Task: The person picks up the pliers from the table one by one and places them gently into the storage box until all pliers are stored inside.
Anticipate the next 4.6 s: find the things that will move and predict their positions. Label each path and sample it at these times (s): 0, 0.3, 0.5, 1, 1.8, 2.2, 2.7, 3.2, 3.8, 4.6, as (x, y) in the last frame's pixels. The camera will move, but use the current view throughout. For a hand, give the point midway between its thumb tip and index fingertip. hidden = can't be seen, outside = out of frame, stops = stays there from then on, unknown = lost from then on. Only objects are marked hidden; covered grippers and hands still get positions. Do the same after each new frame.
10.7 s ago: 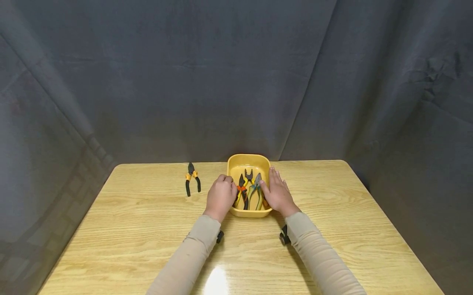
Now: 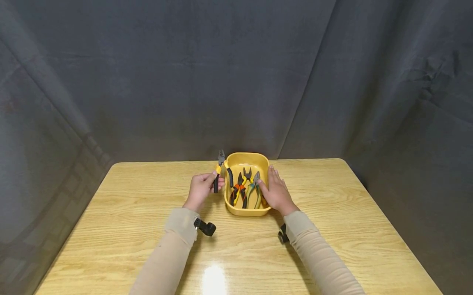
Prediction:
pliers with black and yellow handles: (222, 170) (227, 171) (230, 171) (236, 173) (242, 177) (243, 180) (245, 182) (246, 184) stops
left hand: (220, 175) (226, 177) (229, 178) (236, 178) (241, 182) (242, 185) (243, 187) (244, 189) stops

